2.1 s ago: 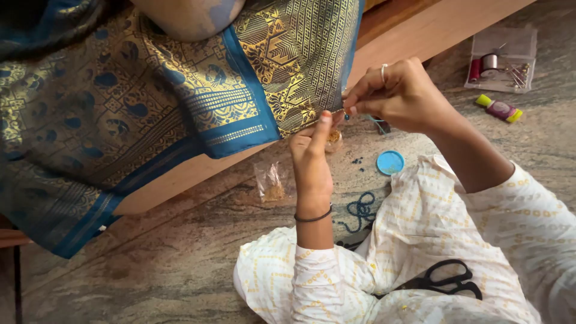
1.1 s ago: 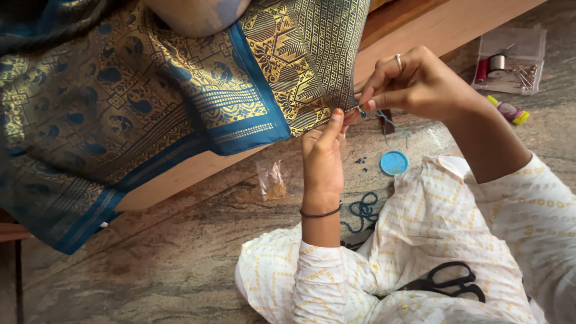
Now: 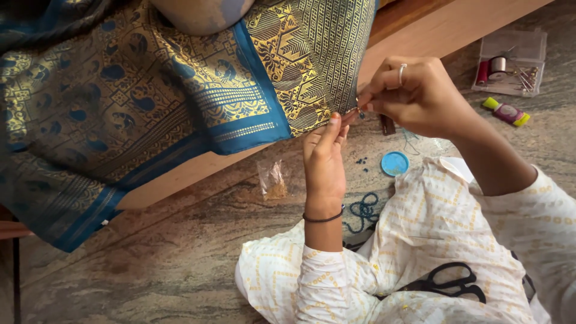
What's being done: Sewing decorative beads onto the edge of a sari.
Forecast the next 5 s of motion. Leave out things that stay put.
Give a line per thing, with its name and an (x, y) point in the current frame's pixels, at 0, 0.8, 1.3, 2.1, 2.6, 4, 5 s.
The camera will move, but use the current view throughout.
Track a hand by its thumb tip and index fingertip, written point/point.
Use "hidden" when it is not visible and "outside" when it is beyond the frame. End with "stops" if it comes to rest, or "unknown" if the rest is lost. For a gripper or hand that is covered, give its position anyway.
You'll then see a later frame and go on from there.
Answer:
left hand: (333, 117)/(348, 112) (336, 118)/(353, 113) (336, 115)/(355, 113) (334, 115)/(333, 149) (335, 117)/(332, 150) (337, 118)/(350, 140) (335, 118)/(335, 148)
right hand: (373, 106)/(362, 99) (376, 106)/(375, 100) (373, 108)/(368, 100) (368, 106)/(365, 100) (369, 107)/(365, 103) (378, 104)/(374, 100) (368, 106)/(365, 102)

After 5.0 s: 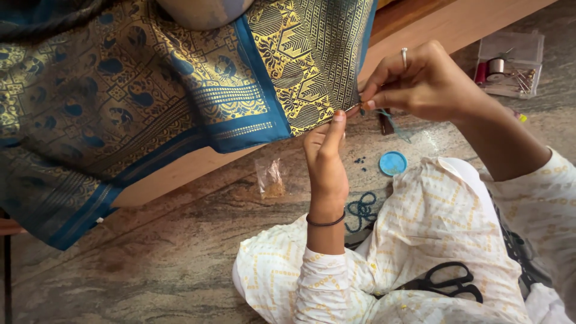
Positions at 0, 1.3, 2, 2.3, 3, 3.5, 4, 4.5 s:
blue and gold sari: (171, 97) (184, 95) (187, 97) (187, 100) (182, 100) (183, 99) (184, 104) (183, 105)
left hand: (338, 115)/(338, 146) (325, 123)/(339, 117) (336, 121)/(346, 118) (340, 123)/(348, 120) (343, 119)/(354, 114) (343, 122)/(353, 118) (342, 123)/(350, 115) (340, 118)/(349, 117)
right hand: (371, 104)/(368, 100) (380, 106)/(381, 96) (365, 108)/(362, 104) (376, 113)/(371, 110) (385, 99)/(384, 95) (384, 105)/(381, 99) (377, 108)/(367, 99) (382, 109)/(370, 101)

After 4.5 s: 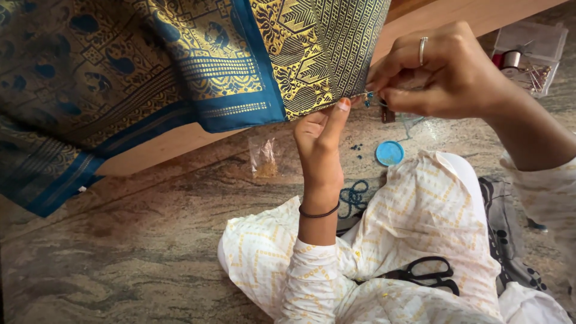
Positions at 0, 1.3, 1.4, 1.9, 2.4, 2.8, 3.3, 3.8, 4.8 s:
blue and gold sari: (169, 70) (172, 67) (171, 68) (172, 67) (169, 64) (160, 59) (165, 60) stops
needle with blue thread: (361, 95) (359, 94) (357, 92) (355, 94) (358, 93) (354, 90) (353, 96) (349, 116) (342, 155)
left hand: (344, 100)/(354, 100) (348, 100)/(343, 124) (348, 100)/(335, 130) (340, 101)/(348, 110) (348, 99)/(346, 121) (344, 95)/(356, 90) (341, 99)/(356, 98) (337, 100)/(346, 100) (333, 163)/(341, 171)
right hand: (392, 94)/(379, 84) (378, 90)/(369, 88) (375, 88)/(371, 85) (379, 94)/(380, 84) (372, 93)/(375, 85) (373, 92)/(368, 81) (388, 108)/(382, 93) (358, 127)/(350, 113) (391, 99)/(389, 84)

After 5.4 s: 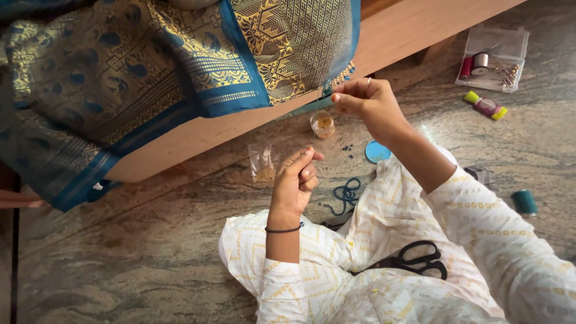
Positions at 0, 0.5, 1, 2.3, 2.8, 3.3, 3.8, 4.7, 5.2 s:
blue and gold sari: (162, 76) (158, 87) (160, 87) (140, 127) stops
needle with blue thread: (318, 140) (316, 141) (314, 140) (315, 141) (312, 136) (362, 99) (359, 72) (325, 148) (333, 138)
left hand: (307, 151)/(316, 158) (305, 152)/(314, 158) (305, 151)/(314, 159) (308, 151)/(318, 158) (306, 150)/(314, 158) (321, 182)/(324, 186) (320, 200)/(319, 203) (330, 174)/(334, 179) (337, 217)/(336, 219)
right hand: (337, 97)/(335, 93) (343, 88)/(342, 90) (339, 87)/(336, 90) (373, 216)/(370, 198) (404, 283)/(417, 277) (466, 106)/(444, 92) (421, 94)/(396, 57) (376, 102)/(364, 95) (333, 93)/(332, 89)

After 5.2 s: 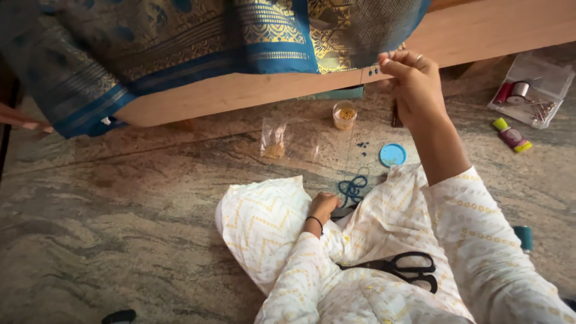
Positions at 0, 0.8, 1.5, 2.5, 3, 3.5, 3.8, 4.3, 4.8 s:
blue and gold sari: (189, 43) (189, 43) outside outside outside outside outside outside outside
needle with blue thread: (362, 117) (354, 144) (360, 106) (370, 126) (370, 126) (370, 126) (370, 126) hidden hidden
left hand: (338, 202)/(337, 204) (338, 210)/(333, 210) (353, 52)/(362, 52) (367, 51)/(372, 53) (370, 44)/(375, 50) (373, 40)/(377, 51) (374, 45)/(379, 47) (377, 47)/(379, 48) (386, 56)/(385, 48)
right hand: (384, 62)/(384, 57) (356, 103)/(346, 101) (363, 100)/(355, 98) (435, 19)/(431, 18) (398, 47)/(397, 46) (398, 48)/(403, 45) (392, 47)/(403, 36) (444, 20)/(433, 17) (436, 24)/(438, 24)

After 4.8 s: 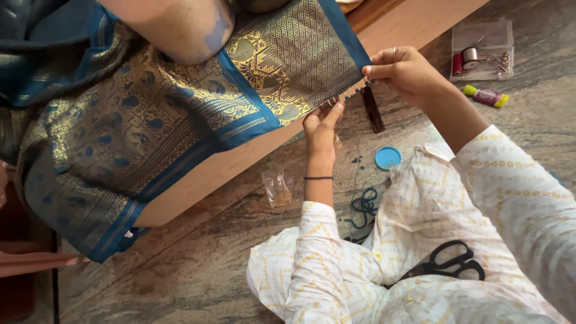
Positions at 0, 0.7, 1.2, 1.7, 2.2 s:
blue and gold sari: (176, 115) (178, 115) (176, 114) (178, 119) (193, 119)
left hand: (340, 105)/(337, 97) (340, 105)/(340, 101) (305, 98)/(327, 85) (302, 103)/(322, 94) (314, 171)/(323, 165)
right hand: (367, 69)/(369, 68) (351, 97)/(359, 84) (370, 84)/(362, 82) (382, 52)/(376, 58) (392, 192)/(379, 195)

